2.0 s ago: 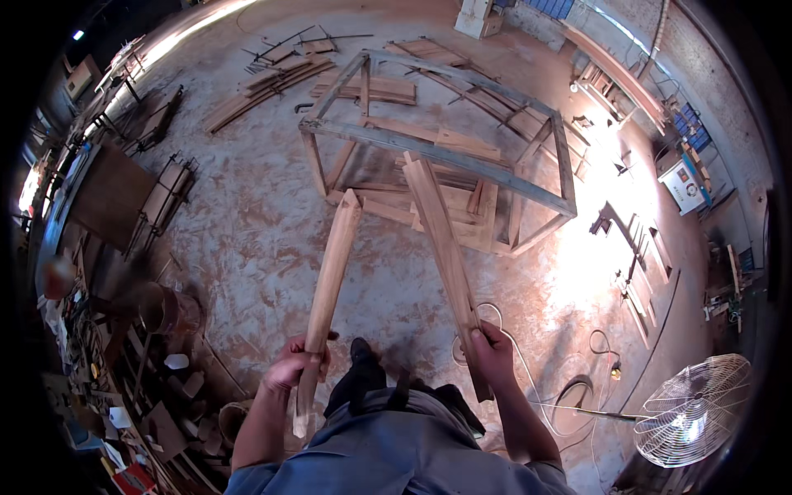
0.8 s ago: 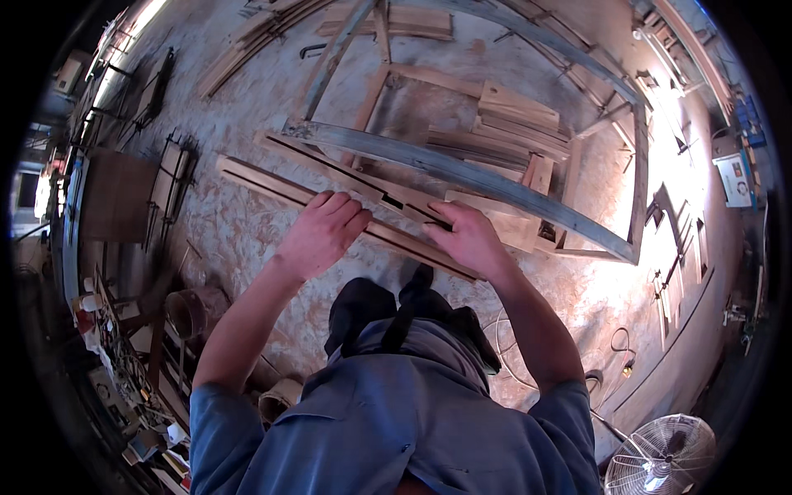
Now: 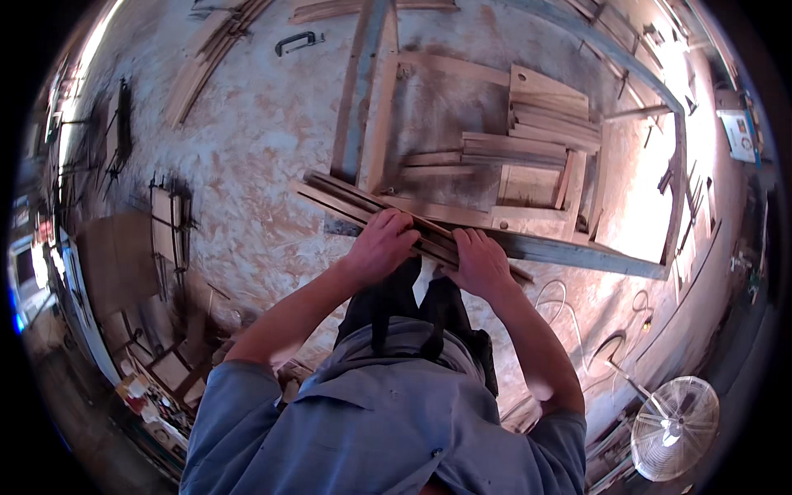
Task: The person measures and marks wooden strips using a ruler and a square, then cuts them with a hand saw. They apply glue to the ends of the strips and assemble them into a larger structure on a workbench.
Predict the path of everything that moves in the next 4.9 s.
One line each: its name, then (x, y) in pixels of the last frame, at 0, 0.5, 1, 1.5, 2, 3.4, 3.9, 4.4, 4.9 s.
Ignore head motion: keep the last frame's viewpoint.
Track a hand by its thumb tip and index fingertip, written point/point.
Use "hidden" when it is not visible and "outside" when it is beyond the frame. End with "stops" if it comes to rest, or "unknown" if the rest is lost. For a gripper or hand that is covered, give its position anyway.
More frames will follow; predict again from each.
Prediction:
long grooved wooden rail: (398, 239) (422, 236) (445, 216) (447, 168) hidden hidden hidden hidden hidden
long grooved wooden rail: (417, 224) (427, 224) (449, 204) (444, 178) hidden hidden hidden hidden hidden
left hand: (409, 253)/(414, 237) (389, 228)/(400, 196) (375, 206)/(390, 174) (374, 177)/(398, 141) (510, 366)/(535, 357) (525, 471)/(529, 469) outside outside outside
right hand: (449, 268)/(457, 236) (441, 251)/(457, 227) (418, 392)/(424, 392) (359, 397)/(357, 395) (434, 443)/(431, 430) outside outside outside outside

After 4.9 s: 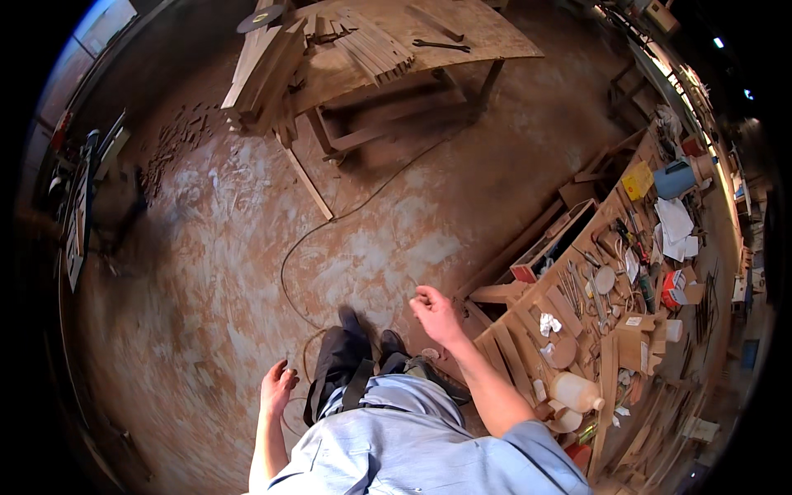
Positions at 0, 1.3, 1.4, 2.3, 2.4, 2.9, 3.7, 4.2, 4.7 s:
short mitred wooden strip: hidden (351, 72) (353, 73) (339, 82) (339, 81) (337, 81) (334, 83) (336, 84) (342, 78)
left hand: (290, 371)/(286, 361) (364, 92)/(369, 108) (364, 90)/(369, 104) (348, 101)/(350, 108) (346, 101)/(349, 108) (337, 98)/(345, 107) (332, 101)/(342, 107) (334, 102)/(344, 109) (344, 93)/(353, 100)
right hand: (411, 302)/(415, 291) (435, 109)/(432, 115) (428, 104)/(425, 111) (403, 93)/(393, 100) (403, 93)/(391, 99) (401, 96)/(387, 100) (391, 99)/(384, 101) (385, 95)/(380, 96) (381, 90)/(375, 94)

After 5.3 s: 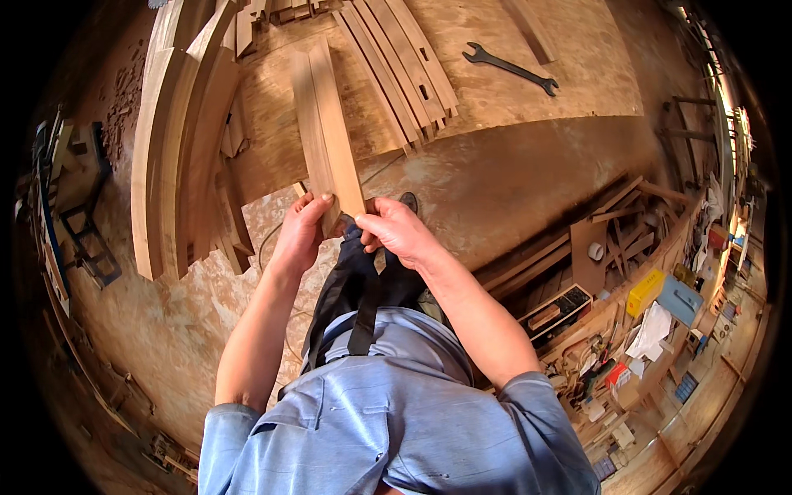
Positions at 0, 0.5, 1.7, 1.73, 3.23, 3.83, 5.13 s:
short mitred wooden strip: (313, 136) (312, 137) (287, 185) stops
short mitred wooden strip: (335, 127) (337, 132) (310, 178) (310, 179) (305, 182) (304, 181) (305, 175)
short mitred wooden strip: (377, 80) (377, 80) (376, 78) (376, 79) (365, 91) (356, 93) (371, 100)
left hand: (329, 195)/(338, 195) (338, 200)/(340, 192) (317, 255)/(317, 237) (317, 255)/(317, 237) (314, 256)/(313, 237) (313, 252)/(312, 234) (313, 244)/(315, 229)
right hand: (357, 216)/(354, 219) (350, 226)/(352, 231) (422, 157)/(403, 157) (421, 157)/(402, 157) (400, 159)/(390, 166) (391, 163)/(384, 168) (404, 169)/(386, 175)

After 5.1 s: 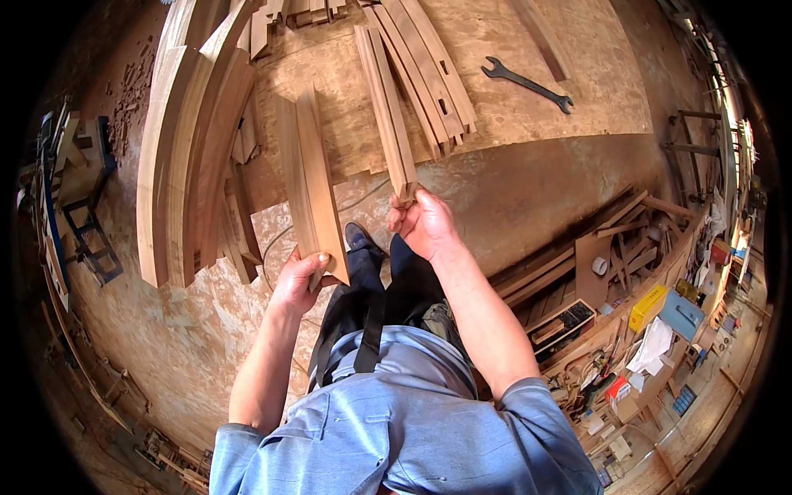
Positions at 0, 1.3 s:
right hand: (419, 183)/(400, 189) (453, 161)/(443, 162)

